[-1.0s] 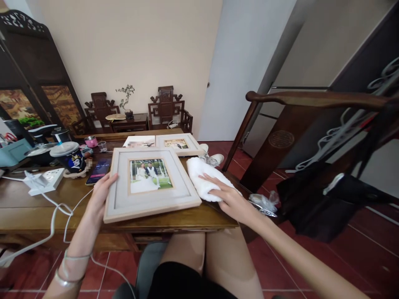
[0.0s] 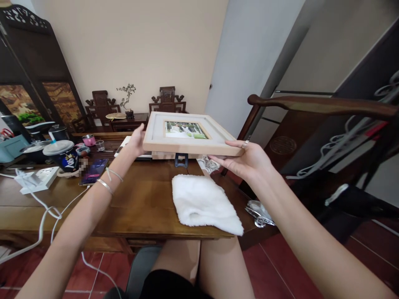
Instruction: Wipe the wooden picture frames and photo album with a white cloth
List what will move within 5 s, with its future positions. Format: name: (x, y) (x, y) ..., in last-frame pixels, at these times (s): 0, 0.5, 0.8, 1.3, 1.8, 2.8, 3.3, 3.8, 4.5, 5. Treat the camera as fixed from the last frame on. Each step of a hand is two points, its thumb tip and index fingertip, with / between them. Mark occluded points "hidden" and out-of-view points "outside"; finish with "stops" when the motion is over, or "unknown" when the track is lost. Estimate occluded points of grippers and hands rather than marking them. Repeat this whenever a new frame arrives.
wooden frame with green garden wedding photo: (186, 130) (196, 137) (200, 135) (211, 120) (199, 121) (180, 149) (176, 146) stops
wooden frame with golden wedding photo: (164, 149) (164, 149) (165, 143) (168, 133) (148, 158) (136, 189) (138, 189) (139, 187) (136, 190) (145, 187)
white cloth: (204, 203) (204, 203) (204, 203) (204, 203) (204, 203) (204, 203) (204, 203) (204, 203) (204, 194) (223, 180)
left hand: (149, 129)/(157, 130) (166, 154)/(166, 155) (165, 147)/(168, 150) (162, 139)/(160, 138) (122, 174)/(125, 170) (103, 219)/(101, 217) (104, 220)/(99, 224) (102, 219)/(101, 218) (101, 219)/(97, 213) (118, 209)/(121, 204)
right hand: (224, 146)/(222, 137) (227, 150)/(226, 142) (231, 148)/(231, 140) (254, 136)/(252, 125) (239, 131)/(237, 123) (200, 154)/(201, 149) (194, 151)/(197, 148) (194, 149)/(200, 141) (194, 203)/(195, 208) (229, 141)/(229, 154)

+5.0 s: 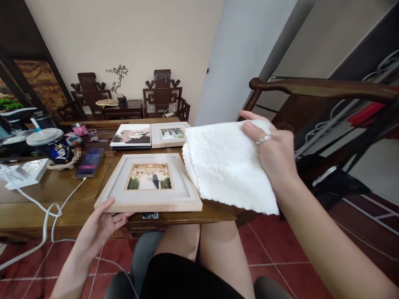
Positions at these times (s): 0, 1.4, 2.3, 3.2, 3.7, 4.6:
wooden frame with golden wedding photo: (149, 177) (160, 178) stops
white cloth: (229, 166) hidden (148, 153) (197, 171) (192, 160) (192, 163)
left hand: (119, 201)/(121, 196) (135, 175)/(140, 165) (139, 173)/(146, 168) (142, 173)/(144, 166) stops

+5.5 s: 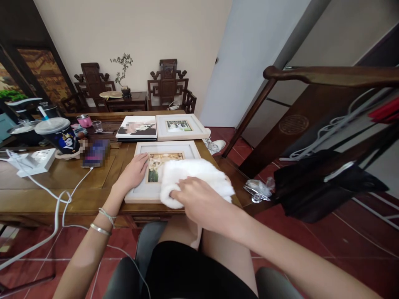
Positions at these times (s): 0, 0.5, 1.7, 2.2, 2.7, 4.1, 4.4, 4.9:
white cloth: (192, 182) (170, 181) (218, 182) (199, 145) (201, 163) (193, 157) (200, 182) (187, 148)
right hand: (187, 198)/(178, 202) (169, 200)/(160, 201) (228, 205)/(209, 205) (202, 158)/(192, 157) (212, 172)/(197, 170) (189, 171)/(181, 172) (203, 196)/(189, 202) (184, 163)/(173, 161)

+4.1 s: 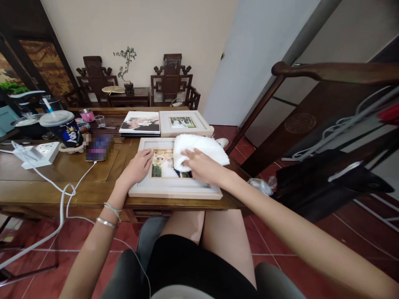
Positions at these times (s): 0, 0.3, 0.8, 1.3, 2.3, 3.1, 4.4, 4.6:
white cloth: (198, 153) (205, 178) (191, 144) (196, 174) (187, 163) (189, 177) (178, 149) (171, 142)
left hand: (152, 160)/(155, 153) (152, 159)/(155, 152) (151, 160)/(155, 153) (152, 160)/(155, 153) (151, 160)/(155, 153) (151, 160)/(155, 153) (152, 157)/(154, 149) (153, 154)/(152, 143)
right hand: (194, 167)/(185, 168) (208, 191)/(193, 197) (189, 159)/(177, 157) (199, 187)/(181, 188) (184, 178)/(168, 176) (188, 190)/(175, 197) (171, 164)/(158, 160) (161, 157)/(151, 154)

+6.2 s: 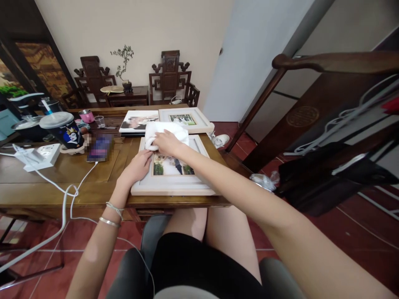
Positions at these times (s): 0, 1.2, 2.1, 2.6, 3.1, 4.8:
white cloth: (166, 135) (222, 161) (225, 177) (210, 145) (228, 177) (224, 176)
right hand: (160, 146)/(157, 147) (223, 168)/(211, 174) (229, 187)/(214, 194) (208, 156)/(199, 159) (234, 190)/(223, 201) (225, 193)/(215, 203)

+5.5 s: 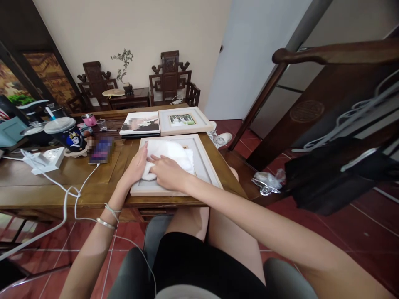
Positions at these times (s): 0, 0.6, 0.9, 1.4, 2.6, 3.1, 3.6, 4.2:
white cloth: (168, 159) (170, 181) (167, 182) (170, 164) (159, 143) (160, 135) (205, 132) (197, 136)
left hand: (147, 149)/(150, 144) (149, 150)/(156, 152) (150, 151)/(156, 152) (151, 154)/(152, 145) (156, 162)/(160, 158) (156, 161)/(161, 157) (153, 161)/(158, 155) (151, 159)/(155, 154)
right hand: (157, 172)/(152, 173) (155, 198)/(154, 202) (139, 199)/(141, 196) (158, 180)/(153, 181) (156, 151)/(155, 156) (152, 144)/(150, 144) (202, 140)/(197, 144) (195, 147)/(189, 148)

